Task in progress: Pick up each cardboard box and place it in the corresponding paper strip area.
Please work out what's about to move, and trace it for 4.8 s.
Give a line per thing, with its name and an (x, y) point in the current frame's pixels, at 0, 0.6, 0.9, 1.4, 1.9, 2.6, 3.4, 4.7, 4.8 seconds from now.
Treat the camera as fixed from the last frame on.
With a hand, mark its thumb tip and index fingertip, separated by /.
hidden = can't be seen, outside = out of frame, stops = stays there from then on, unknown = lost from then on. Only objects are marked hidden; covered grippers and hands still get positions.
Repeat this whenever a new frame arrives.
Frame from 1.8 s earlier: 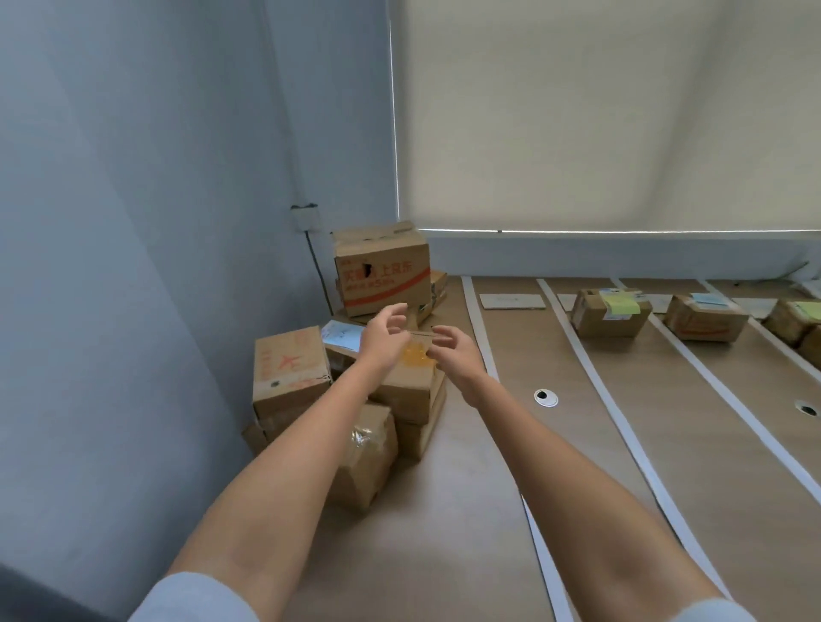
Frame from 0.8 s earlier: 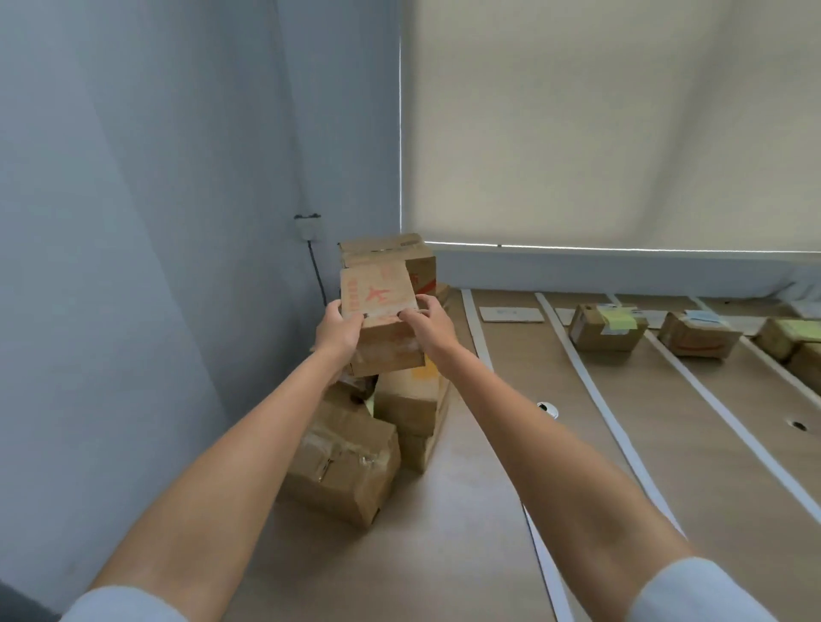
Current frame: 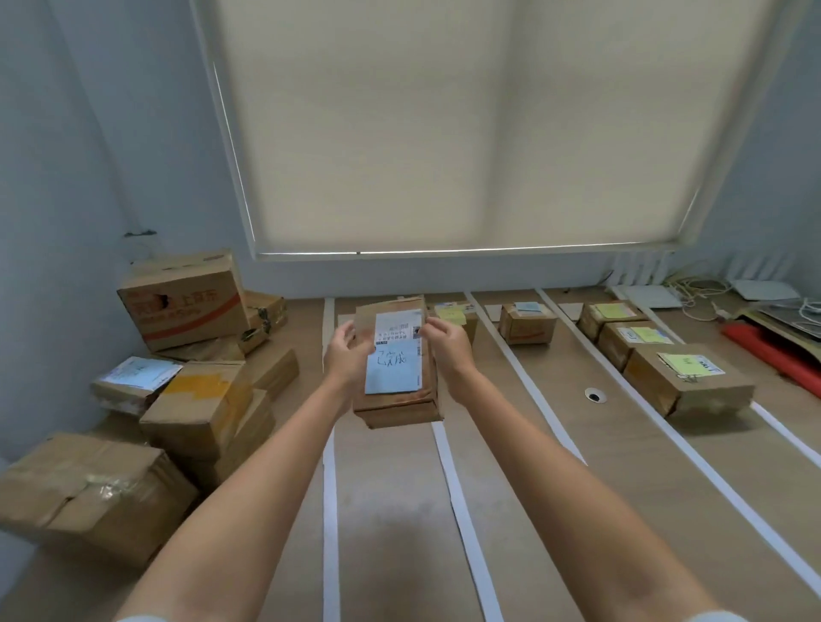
oblong cardboard box with blue note: (395, 363) (421, 384) (457, 394) (569, 374) (564, 353) (548, 351) stops
left hand: (374, 337)/(351, 320) (387, 369)/(393, 369) (434, 382)/(426, 375) (561, 368)/(541, 364) (565, 356)/(543, 350) (547, 365)/(532, 359) (525, 385)/(515, 357) (182, 392)/(188, 368) (155, 387)/(163, 365)
right hand: (419, 329)/(416, 327) (437, 370)/(441, 362) (478, 387)/(479, 375) (588, 366)/(588, 370) (587, 356)/(590, 345) (576, 369)/(578, 353) (549, 396)/(547, 369) (240, 404)/(256, 378) (217, 400)/(240, 377)

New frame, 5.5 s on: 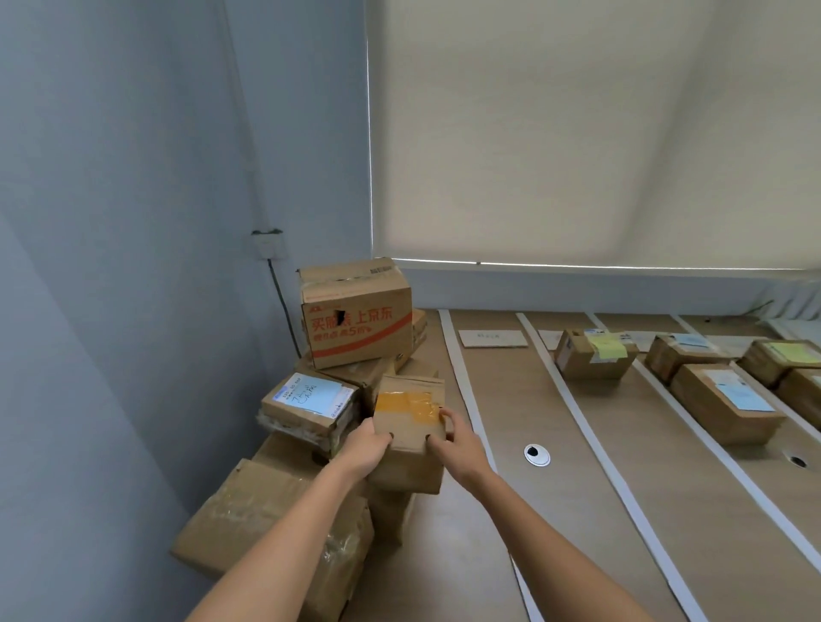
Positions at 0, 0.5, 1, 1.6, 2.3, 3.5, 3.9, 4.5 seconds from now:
cardboard box with yellow tape: (408, 432) (561, 434) (641, 466) (641, 456) (619, 419) (611, 395) stops
left hand: (388, 430)/(388, 422) (539, 410)/(514, 396) (634, 436)/(592, 417) (636, 452)/(591, 427) (624, 426)/(595, 405) (627, 424)/(613, 399) (604, 445)/(589, 407) (365, 448)/(367, 412)
right hand: (427, 432)/(437, 405) (602, 421)/(604, 392) (708, 445)/(690, 439) (700, 437)/(679, 420) (659, 426)/(654, 410) (669, 417)/(668, 388) (644, 459)/(637, 420) (420, 481)/(426, 442)

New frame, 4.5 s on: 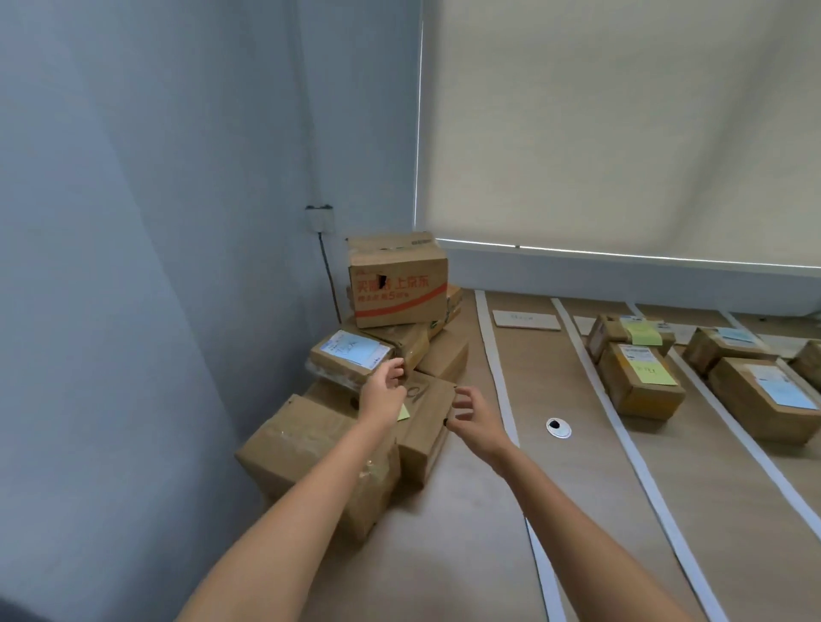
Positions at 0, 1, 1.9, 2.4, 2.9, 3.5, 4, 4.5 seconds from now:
wide clear-taped box with green note: (318, 462) (320, 497) (615, 620) outside (697, 536) (613, 400) (562, 348) (544, 332)
left hand: (399, 389)/(402, 360) (240, 463)/(241, 480) outside outside (685, 567)/(655, 558) (612, 414)/(571, 388) (565, 349)/(536, 323) (522, 333)/(525, 315)
right hand: (445, 421)/(452, 391) (375, 467)/(388, 444) outside outside outside (702, 423)/(702, 408) (621, 348)/(619, 338) (589, 330)/(590, 322)

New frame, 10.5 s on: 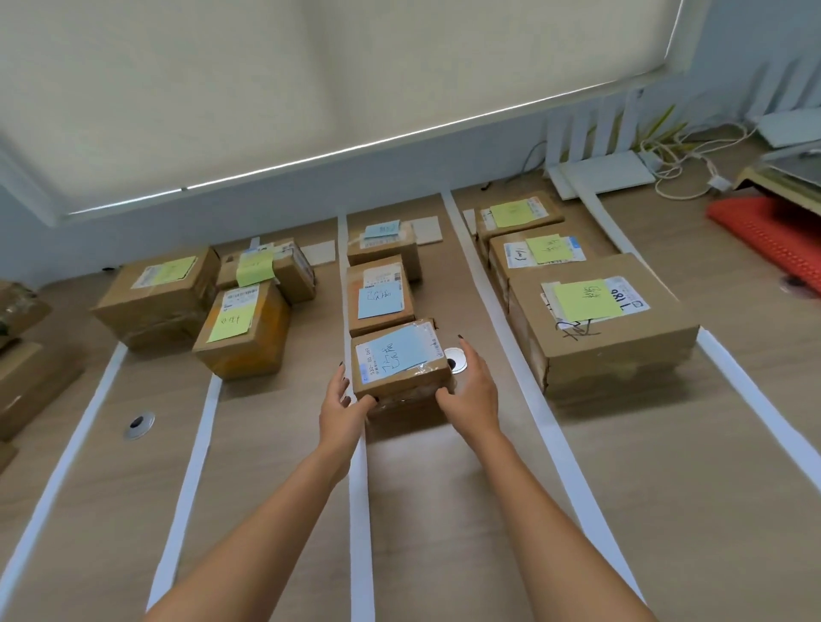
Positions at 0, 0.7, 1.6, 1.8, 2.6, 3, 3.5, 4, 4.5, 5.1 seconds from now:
large cardboard box with red print: outside outside outside outside outside outside outside outside (167, 321) (295, 288)
left hand: (373, 394)/(342, 362) (322, 347)/(290, 315) outside outside outside outside outside outside outside (45, 280)/(139, 281)
right hand: (437, 387)/(461, 339) (352, 364)/(375, 315) outside outside outside outside outside outside (68, 387)/(90, 405) (320, 395)/(346, 305)

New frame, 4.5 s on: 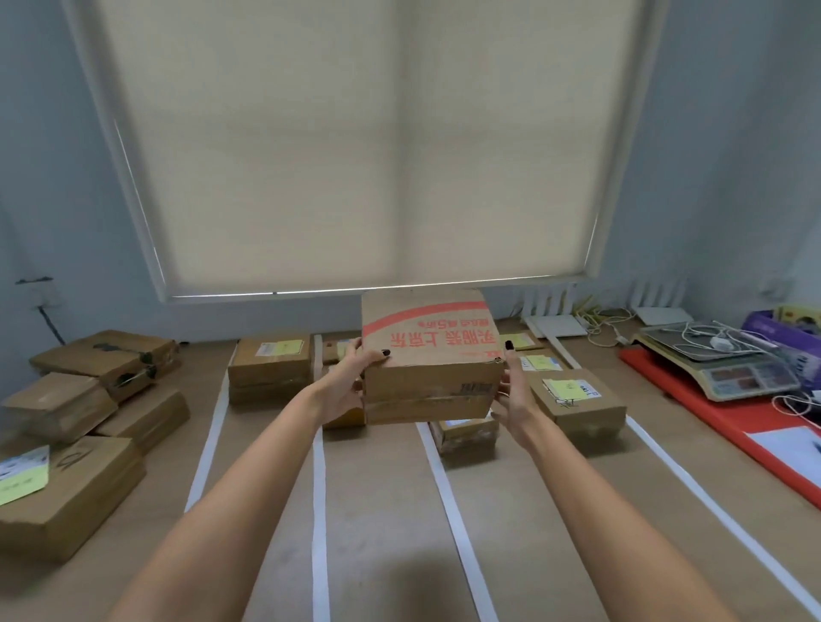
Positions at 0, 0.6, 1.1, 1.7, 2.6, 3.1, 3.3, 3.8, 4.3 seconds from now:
large cardboard box with red print: (431, 355) (458, 356) (492, 369) (635, 438) (629, 455) (624, 459) (624, 459) (624, 459) hidden
left hand: (386, 354)/(374, 343) (404, 331)/(429, 337) (457, 344)/(462, 344) (610, 402)/(603, 421) (609, 438)/(584, 437) (568, 362)/(548, 337) (515, 346)/(497, 320) (346, 362)/(326, 324) (215, 397)/(208, 367)
right hand: (501, 351)/(476, 364) (509, 384)/(505, 357) (538, 345)/(527, 358) (696, 409)/(680, 416) (680, 427)/(685, 420) (623, 360)/(612, 345) (567, 343)/(560, 329) (360, 367)/(371, 339) (240, 392)/(254, 367)

